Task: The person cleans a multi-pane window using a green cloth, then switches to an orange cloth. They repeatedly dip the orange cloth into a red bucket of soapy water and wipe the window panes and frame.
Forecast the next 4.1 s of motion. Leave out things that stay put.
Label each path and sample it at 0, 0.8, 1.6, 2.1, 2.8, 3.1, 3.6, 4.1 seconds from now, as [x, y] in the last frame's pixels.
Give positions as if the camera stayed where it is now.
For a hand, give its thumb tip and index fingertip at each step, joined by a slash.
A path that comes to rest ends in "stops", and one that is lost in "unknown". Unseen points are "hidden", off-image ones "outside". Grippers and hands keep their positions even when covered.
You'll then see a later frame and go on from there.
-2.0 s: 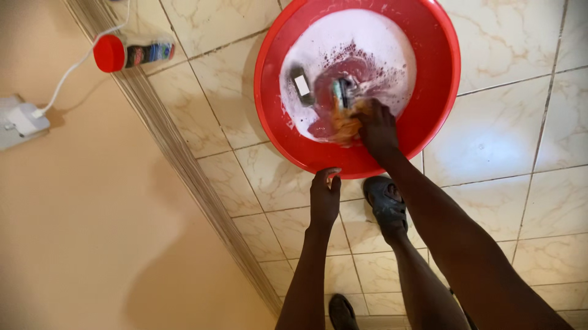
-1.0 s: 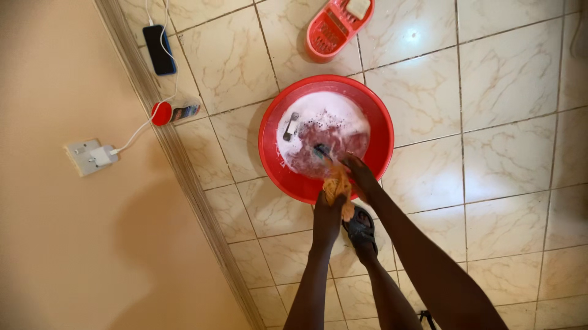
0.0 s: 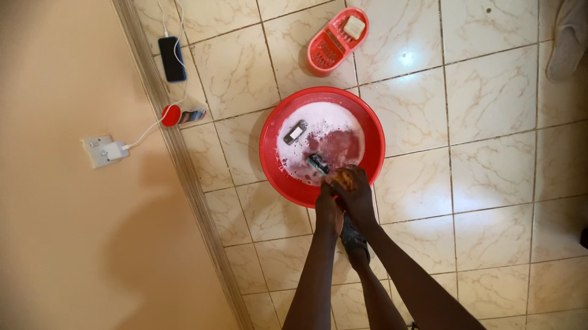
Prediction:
orange cloth: [343, 180] [356, 155] [351, 167] [353, 171] [338, 269] outside outside hidden
left hand: [321, 181]/[337, 179] [327, 180]/[332, 175] [330, 188]/[332, 183] [331, 194]/[330, 187] [348, 327]/[320, 287] outside outside unknown
right hand: [332, 182]/[339, 170] [345, 162]/[350, 157] [341, 167]/[344, 173] [344, 169]/[348, 178] [355, 230]/[337, 212] outside outside unknown

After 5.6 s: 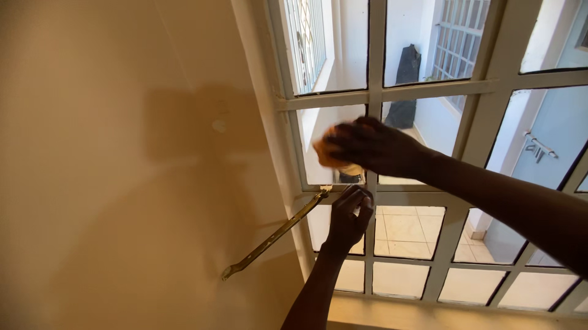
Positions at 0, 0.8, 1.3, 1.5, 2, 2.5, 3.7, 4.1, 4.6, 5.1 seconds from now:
orange cloth: [333, 151] [322, 50] [304, 8] [325, 74] [410, 79] [414, 58] [426, 14] [411, 73] [420, 78] outside
left hand: [368, 198]/[368, 205] [375, 200]/[372, 207] [376, 196]/[373, 204] [375, 192]/[373, 200] [387, 165]/[381, 160] [386, 100]/[381, 92] [395, 108]/[391, 96] [395, 107]/[389, 97] [388, 106]/[386, 99] outside
right hand: [350, 155]/[325, 149] [335, 56]/[328, 32] [327, 21]/outside [338, 93]/[326, 76] [411, 101]/[410, 79] [413, 81]/[422, 67] [406, 50]/[423, 2] [398, 100]/[413, 59] [415, 107]/[424, 77] outside

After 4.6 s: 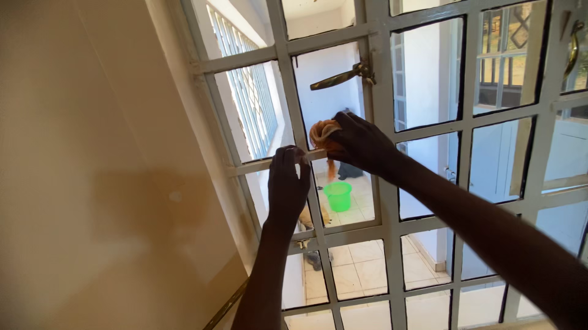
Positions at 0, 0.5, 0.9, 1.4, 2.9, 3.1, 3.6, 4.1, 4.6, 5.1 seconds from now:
orange cloth: [325, 137] [315, 8] [297, 3] [293, 22] outside outside outside outside outside [217, 30]
left hand: [304, 160]/[302, 154] [289, 57]/[275, 40] [293, 66]/[279, 67] [288, 78]/[281, 73] outside outside outside outside [264, 27]/outside [246, 86]/[228, 69]
right hand: [327, 158]/[328, 136] [312, 29]/outside [300, 35]/[287, 3] [306, 46]/[290, 11] outside outside outside outside outside [229, 58]/[218, 48]

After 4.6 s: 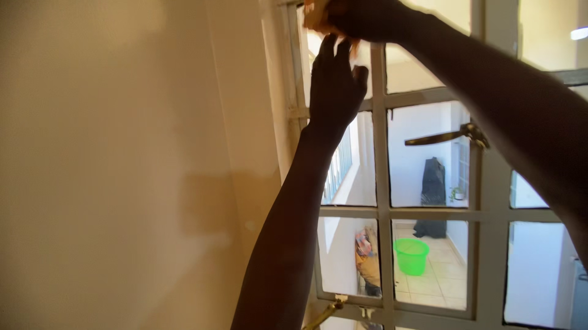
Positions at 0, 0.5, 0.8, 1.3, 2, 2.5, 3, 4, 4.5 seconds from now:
orange cloth: [320, 17] [314, 70] [320, 106] [331, 122] [352, 257] [362, 239] [387, 265] [413, 300] outside
left hand: [361, 71]/[348, 41] [332, 127]/[318, 108] [340, 175]/[328, 154] [390, 273]/[388, 266] [391, 299]/[386, 305] [378, 292]/[379, 299] [374, 293]/[371, 290] [374, 291]/[368, 276] outside
right hand: [326, 30]/[326, 25] [319, 96]/[311, 86] [327, 145]/[323, 132] [332, 163]/[332, 150] [370, 266]/[359, 259] [379, 256]/[369, 242] [402, 279]/[399, 267] [413, 320]/[415, 293] outside/[389, 317]

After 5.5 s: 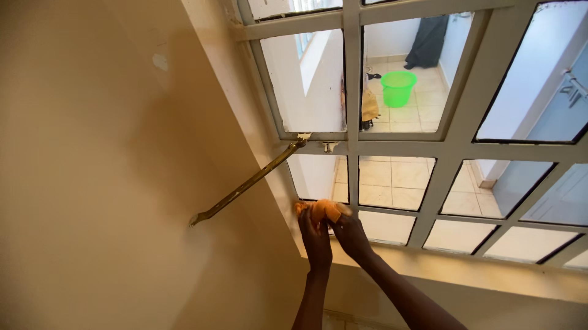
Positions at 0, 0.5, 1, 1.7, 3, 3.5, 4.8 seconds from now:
orange cloth: [323, 212] [353, 229] [375, 248] [314, 255] outside outside outside
left hand: [323, 221]/[311, 207] [358, 238]/[358, 232] [365, 263]/[362, 251] [332, 258]/[332, 252] outside outside outside
right hand: [331, 220]/[329, 217] [362, 247]/[358, 241] [384, 254]/[383, 250] [308, 274]/[311, 265] outside outside outside

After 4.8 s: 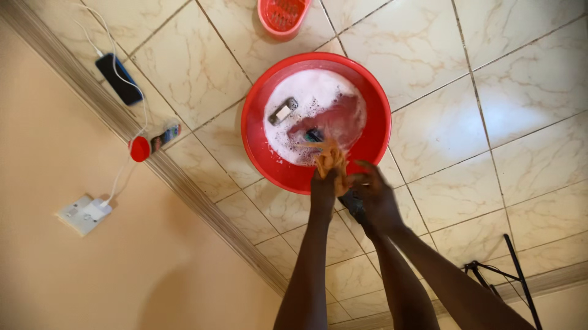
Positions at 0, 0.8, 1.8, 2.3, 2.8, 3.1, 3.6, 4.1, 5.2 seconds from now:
orange cloth: [330, 161] [350, 171] [341, 146] [352, 118] [354, 135] [354, 139] [355, 150] [334, 143] [373, 297]
left hand: [336, 168]/[335, 160] [361, 188]/[342, 170] [307, 155]/[329, 148] [325, 154]/[329, 146] [327, 156]/[331, 150] [329, 155]/[331, 148] [343, 168]/[341, 162] [318, 168]/[318, 161] outside/[367, 308]
right hand: [355, 182]/[353, 168] [349, 126]/[333, 136] [329, 153]/[335, 138] [340, 125]/[343, 115] [343, 130]/[345, 140] [345, 137]/[345, 149] [340, 145]/[343, 145] [324, 146]/[331, 151] [398, 244]/[369, 250]

